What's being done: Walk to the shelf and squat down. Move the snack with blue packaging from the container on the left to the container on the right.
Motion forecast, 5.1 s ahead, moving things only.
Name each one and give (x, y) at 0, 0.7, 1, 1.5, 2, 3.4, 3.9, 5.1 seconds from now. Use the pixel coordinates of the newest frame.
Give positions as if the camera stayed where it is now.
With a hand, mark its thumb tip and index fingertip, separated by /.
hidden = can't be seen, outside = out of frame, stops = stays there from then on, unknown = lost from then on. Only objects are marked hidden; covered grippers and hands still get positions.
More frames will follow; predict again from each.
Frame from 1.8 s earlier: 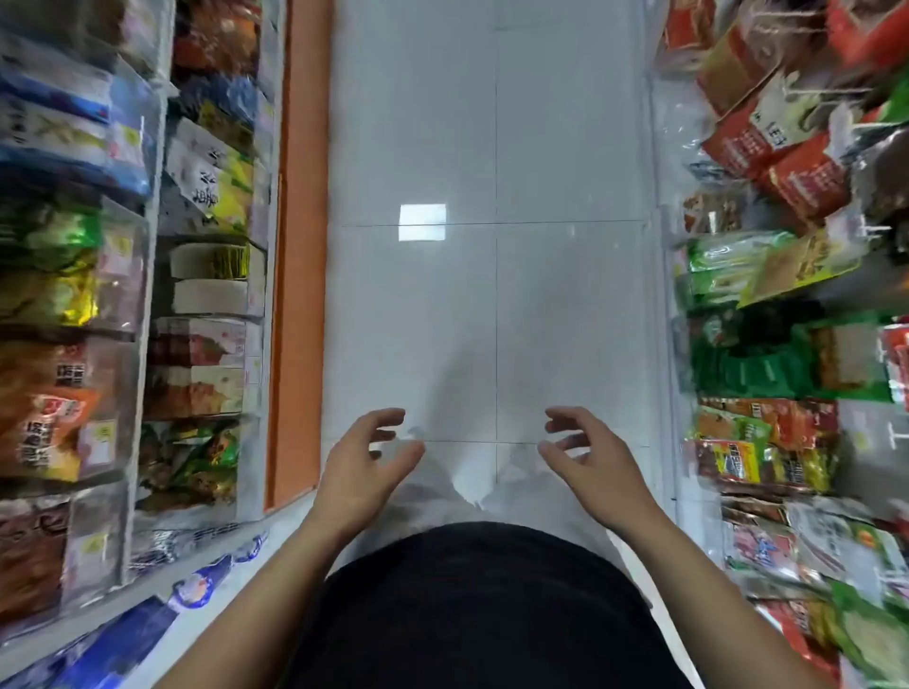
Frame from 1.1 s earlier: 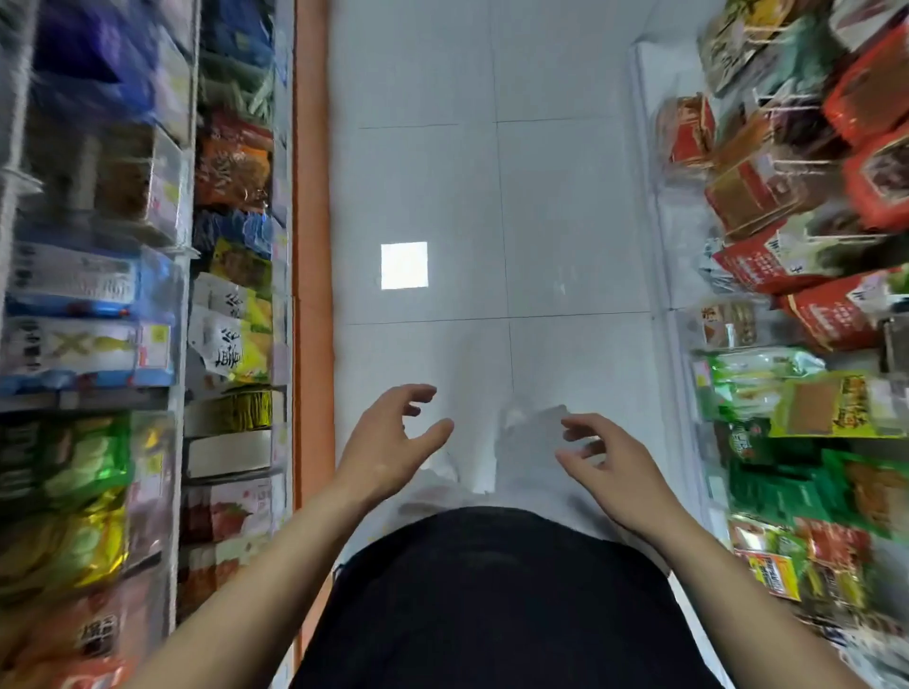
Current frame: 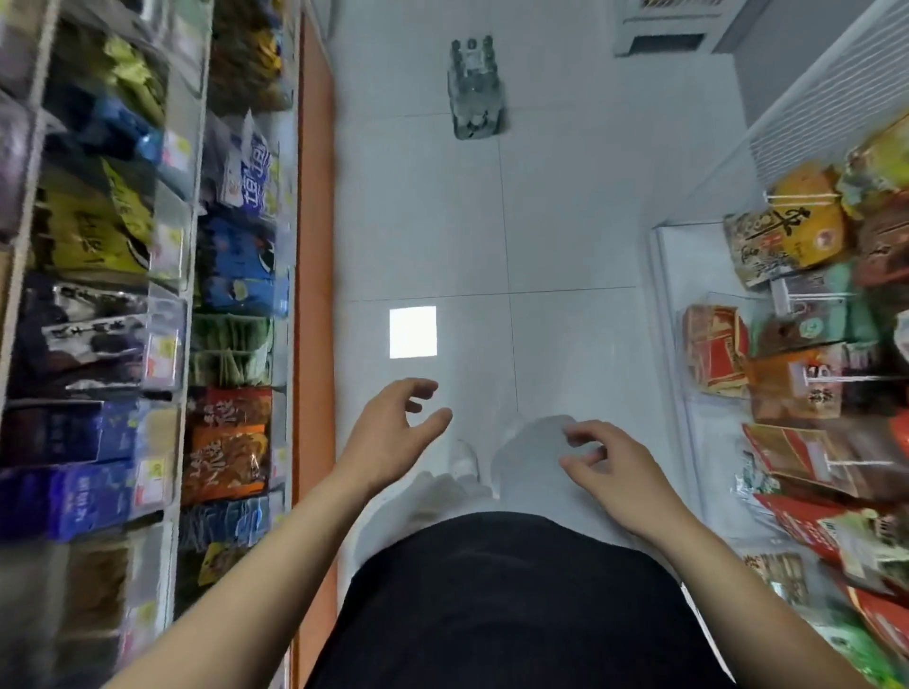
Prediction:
blue and green snack packet: hidden hidden hidden hidden hidden hidden (245, 31) (244, 57)
left hand: (446, 408)/(437, 385) (410, 139)/(402, 135) outside outside outside (268, 37)/(246, 41) (262, 47)/(255, 49) (256, 57)/(242, 62)
right hand: (562, 459)/(559, 432) (502, 81)/(499, 72) outside outside outside (259, 4)/(246, 10) (275, 33)/(278, 33) (246, 36)/(232, 40)

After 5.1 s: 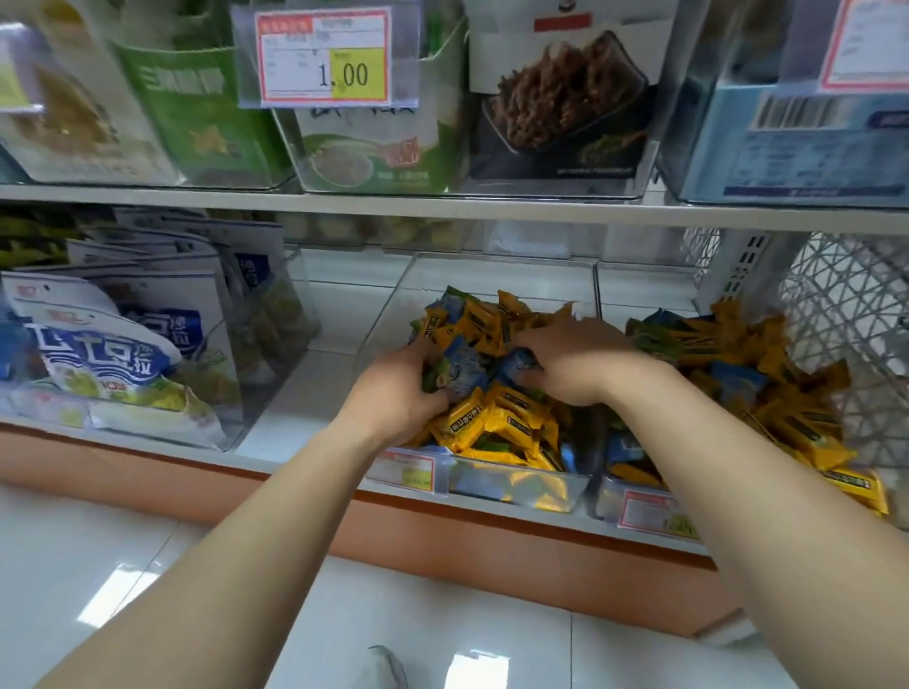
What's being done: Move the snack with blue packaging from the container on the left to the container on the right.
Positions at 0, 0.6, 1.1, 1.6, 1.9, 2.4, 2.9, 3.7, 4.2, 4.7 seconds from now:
blue and green snack packet: (462, 367) (445, 328) (484, 339) (458, 368) (516, 315) (597, 355) hidden hidden hidden hidden
blue and green snack packet: (517, 365) (524, 322) (567, 327) (583, 344) (575, 330) (631, 322) hidden hidden hidden hidden
blue and green snack packet: hidden hidden hidden hidden hidden (473, 365) (469, 362) (427, 371) (472, 363) (544, 341)
blue and green snack packet: hidden hidden hidden hidden hidden hidden hidden (506, 386) (553, 311) (630, 304)
left hand: (455, 391)/(440, 360) (438, 334)/(412, 318) (482, 347)/(483, 318) (470, 400)/(455, 366) (531, 325)/(497, 294) (620, 356)/(594, 315) (481, 374)/(463, 322) (439, 382)/(441, 352) (496, 367)/(485, 335) (556, 340)/(549, 317)
right hand: (511, 373)/(512, 346) (517, 327)/(518, 298) (571, 316)/(573, 274) (574, 338)/(567, 307) (579, 315)/(567, 277) (599, 322)/(611, 296) (668, 337)/(670, 309) (512, 409)/(513, 406) (542, 319)/(548, 297) (621, 309)/(627, 307)

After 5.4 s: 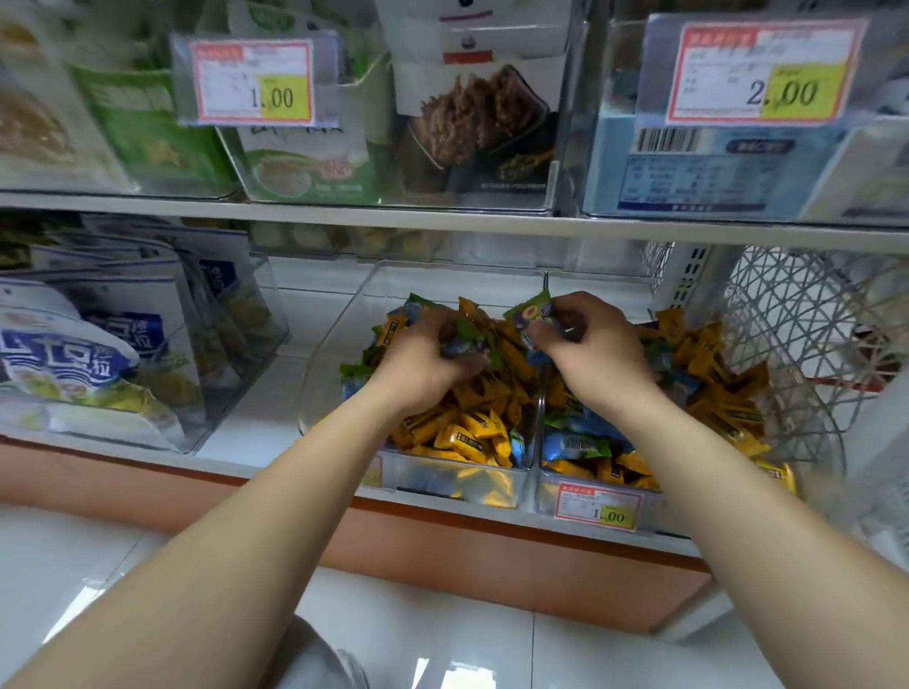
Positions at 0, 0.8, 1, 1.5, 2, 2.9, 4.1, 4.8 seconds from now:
blue and green snack packet: (463, 341) (263, 367) (257, 368) (330, 349) (489, 343) hidden hidden hidden
blue and green snack packet: (354, 379) (355, 392) (358, 394) (403, 334) (530, 334) hidden hidden hidden
blue and green snack packet: hidden hidden hidden hidden hidden hidden (374, 443) (370, 404)
blue and green snack packet: hidden hidden hidden hidden hidden hidden (419, 473) (424, 452)
left hand: (482, 361)/(464, 322) (299, 376)/(277, 352) (289, 373)/(265, 349) (349, 349)/(319, 325) (490, 355)/(466, 336) (407, 430)/(407, 422) (381, 464)/(395, 436) (386, 414)/(383, 396)
right hand: (531, 319)/(536, 311) (346, 379)/(355, 347) (340, 390)/(349, 376) (402, 311)/(402, 308) (477, 340)/(499, 319) (406, 414)/(398, 413) (425, 487)/(425, 444) (398, 475)/(406, 455)

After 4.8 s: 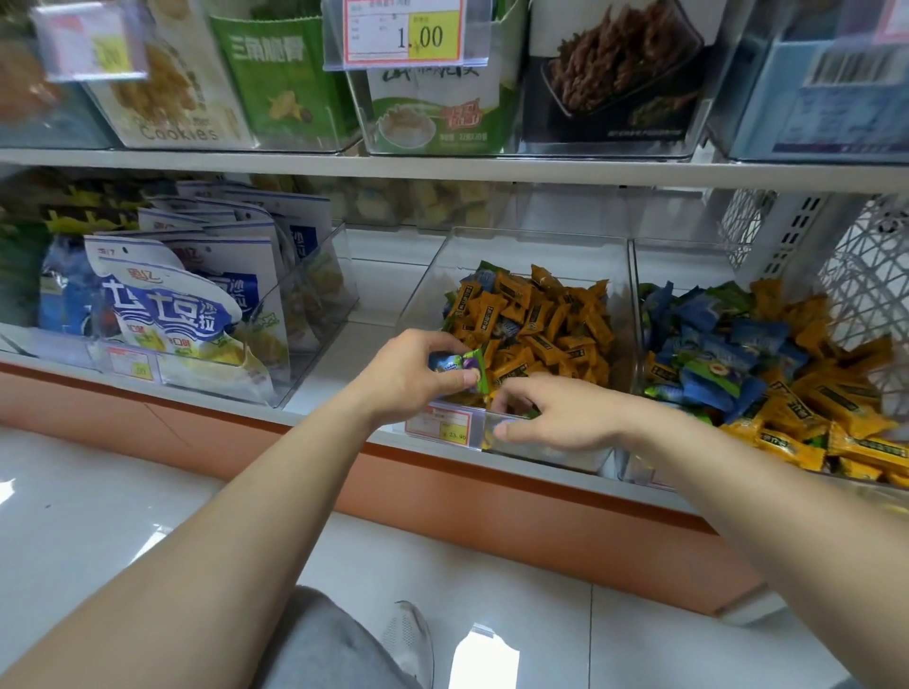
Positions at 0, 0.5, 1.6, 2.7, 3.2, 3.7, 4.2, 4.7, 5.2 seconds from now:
blue and green snack packet: (460, 365) (450, 349) (697, 307) hidden hidden hidden hidden hidden hidden
blue and green snack packet: (514, 413) (522, 390) (715, 316) hidden hidden hidden hidden hidden hidden
blue and green snack packet: hidden hidden (601, 416) hidden hidden (568, 445) (565, 388) (711, 298) hidden
left hand: (478, 374)/(472, 359) (474, 331)/(454, 319) (593, 416)/(600, 407) (567, 451)/(557, 413) (574, 474)/(579, 404) (567, 466)/(581, 423) (568, 395)/(575, 369) (588, 388)/(579, 359) (516, 335)/(521, 305)
right hand: (490, 434)/(495, 417) (515, 398)/(496, 372) (679, 317)/(676, 287) (652, 363)/(641, 344) (639, 393)/(640, 331) (641, 392)/(638, 331) (583, 350)/(572, 315) (691, 291)/(697, 283) (572, 328)/(564, 310)

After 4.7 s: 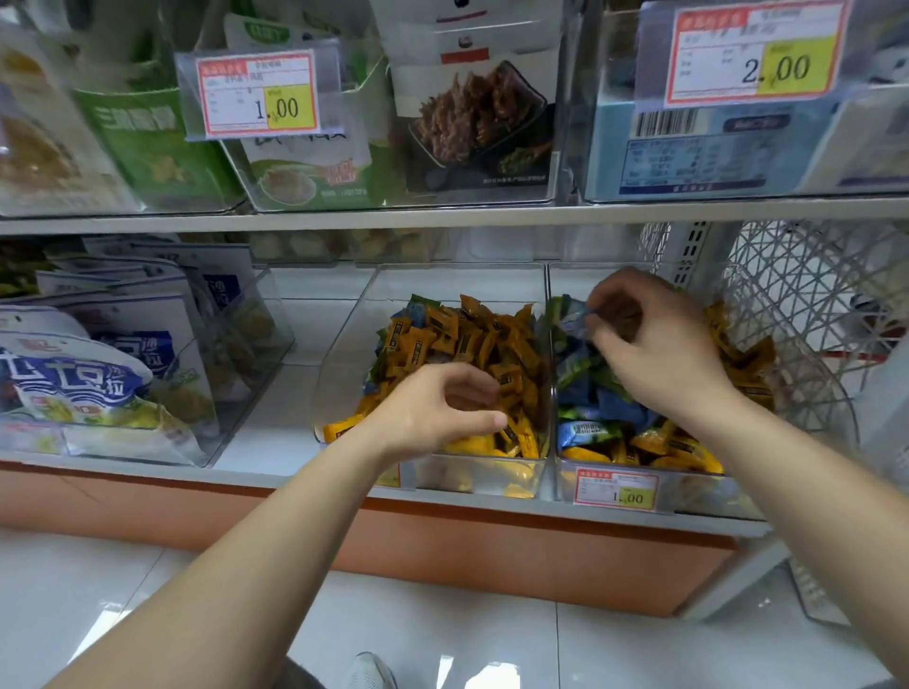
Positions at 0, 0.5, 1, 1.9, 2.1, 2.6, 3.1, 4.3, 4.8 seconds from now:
blue and green snack packet: hidden hidden (437, 354) (281, 352) (289, 355) (355, 327) (271, 333) (384, 332) (530, 342)
blue and green snack packet: hidden hidden hidden (361, 369) (367, 375) (395, 350) (290, 357) (424, 348) (545, 355)
left hand: (505, 417)/(499, 388) (444, 367)/(448, 335) (448, 358)/(446, 326) (293, 356)/(285, 321) (295, 364)/(285, 325) (360, 338)/(347, 311) (290, 337)/(268, 317) (394, 339)/(392, 323) (478, 364)/(481, 348)
right hand: (587, 316)/(589, 309) (487, 359)/(481, 340) (475, 374)/(476, 366) (377, 361)/(387, 365) (365, 381)/(359, 374) (412, 325)/(413, 331) (358, 402)/(355, 415) (433, 318)/(424, 313) (513, 324)/(527, 302)

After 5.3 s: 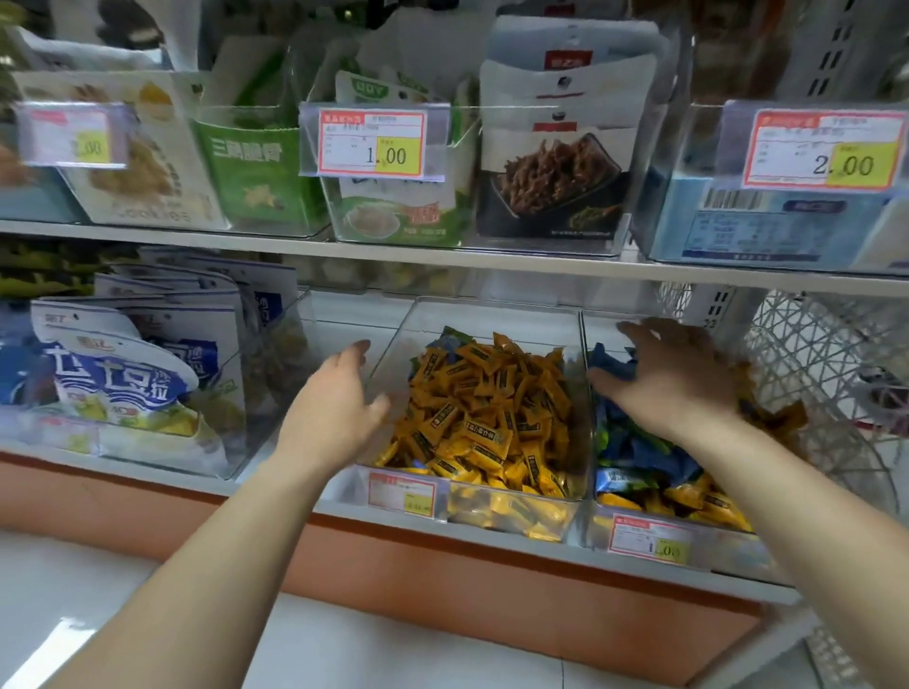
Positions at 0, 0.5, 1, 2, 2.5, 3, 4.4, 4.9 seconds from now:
blue and green snack packet: hidden (414, 362) (407, 371) (329, 368) (338, 370) (342, 358) (679, 372) hidden
blue and green snack packet: (453, 341) (453, 341) (453, 341) (432, 355) (424, 366) (447, 334) (695, 365) hidden
left hand: (388, 392)/(365, 341) (368, 397)/(373, 365) (374, 398)/(374, 365) (335, 363)/(327, 350) (342, 363)/(336, 351) (348, 352)/(336, 342) (693, 375)/(676, 354) (477, 410)/(466, 361)
right hand: (586, 367)/(619, 325) (403, 376)/(402, 347) (393, 434)/(389, 436) (404, 383)/(420, 343) (409, 390)/(413, 367) (418, 329)/(427, 327) (723, 362)/(752, 327) (531, 371)/(528, 353)

